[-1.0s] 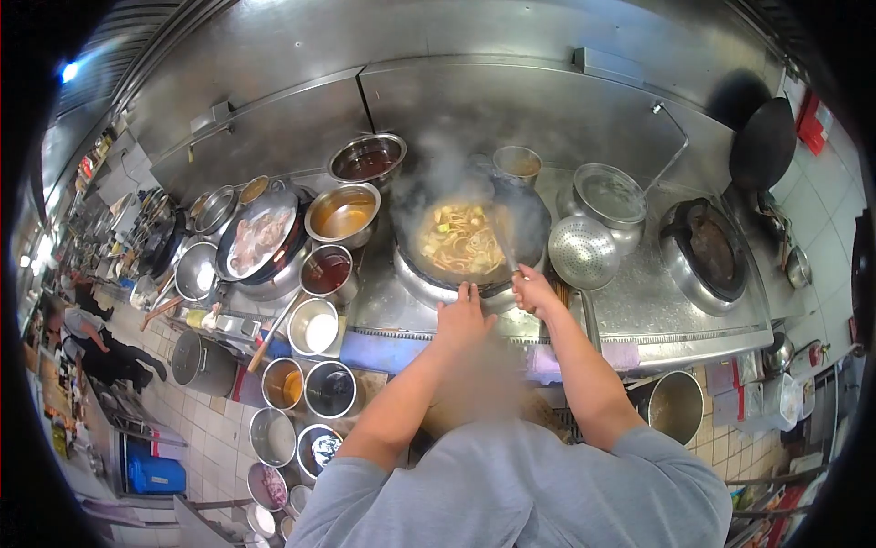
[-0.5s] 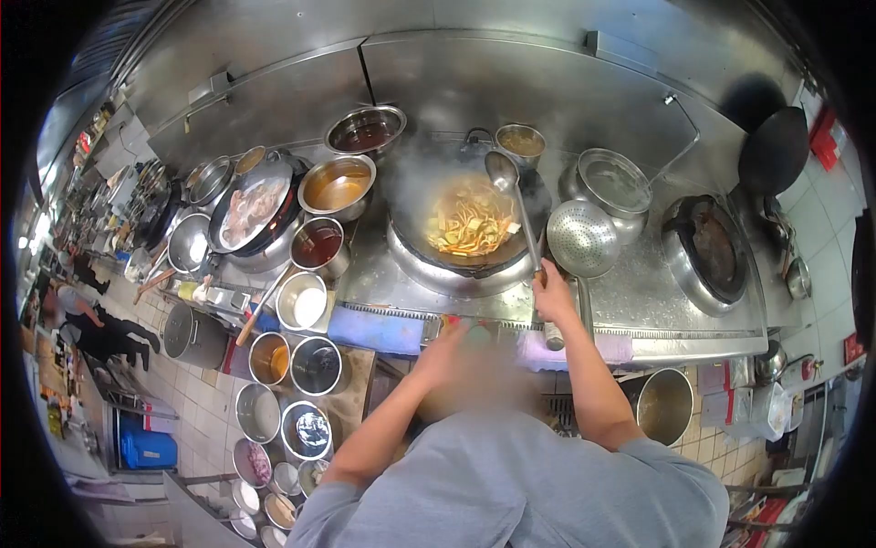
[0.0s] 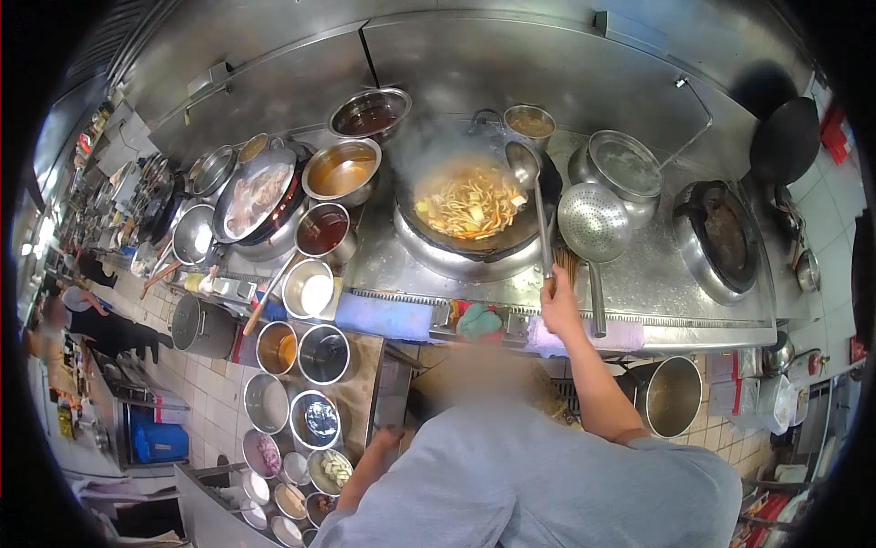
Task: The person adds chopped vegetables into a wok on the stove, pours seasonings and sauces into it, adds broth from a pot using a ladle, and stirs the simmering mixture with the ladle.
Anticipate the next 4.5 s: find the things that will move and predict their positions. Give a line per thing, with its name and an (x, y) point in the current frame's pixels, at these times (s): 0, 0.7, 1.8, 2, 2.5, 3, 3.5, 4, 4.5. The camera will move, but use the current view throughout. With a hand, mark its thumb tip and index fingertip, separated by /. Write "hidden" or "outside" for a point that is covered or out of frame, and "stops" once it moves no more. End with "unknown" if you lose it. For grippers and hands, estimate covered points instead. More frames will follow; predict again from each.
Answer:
long-handled steel ladle: (538, 205) (505, 217) (519, 221) (502, 208) (499, 210) (493, 214) (499, 226) (524, 215) (491, 192)
left hand: (405, 433)/(395, 424) (410, 416)/(402, 411) (411, 418)/(410, 418) (410, 428)/(404, 427) (412, 424)/(408, 426) stops
right hand: (543, 285)/(551, 265) (555, 319)/(556, 288) (562, 290)/(560, 269) (529, 277)/(530, 255) (532, 283)/(534, 261) (534, 281)/(535, 262) (534, 283)/(533, 266) (553, 276)/(555, 255) (512, 255)/(516, 235)

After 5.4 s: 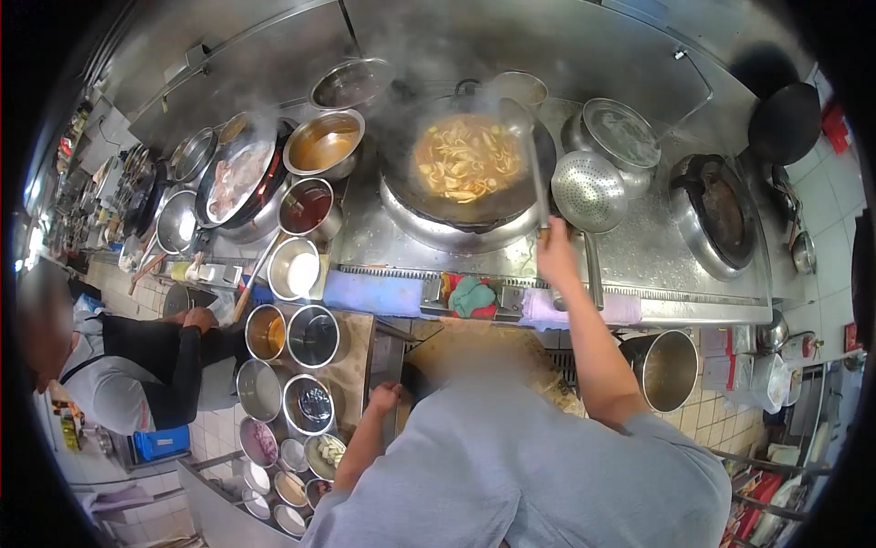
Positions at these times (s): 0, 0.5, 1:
long-handled steel ladle: (534, 164) (515, 184) (535, 163)
left hand: (399, 385)/(397, 384) (404, 417)/(400, 420) (498, 367)/(498, 351)
right hand: (543, 237)/(551, 220) (532, 259)/(540, 241) (575, 274)/(578, 251)

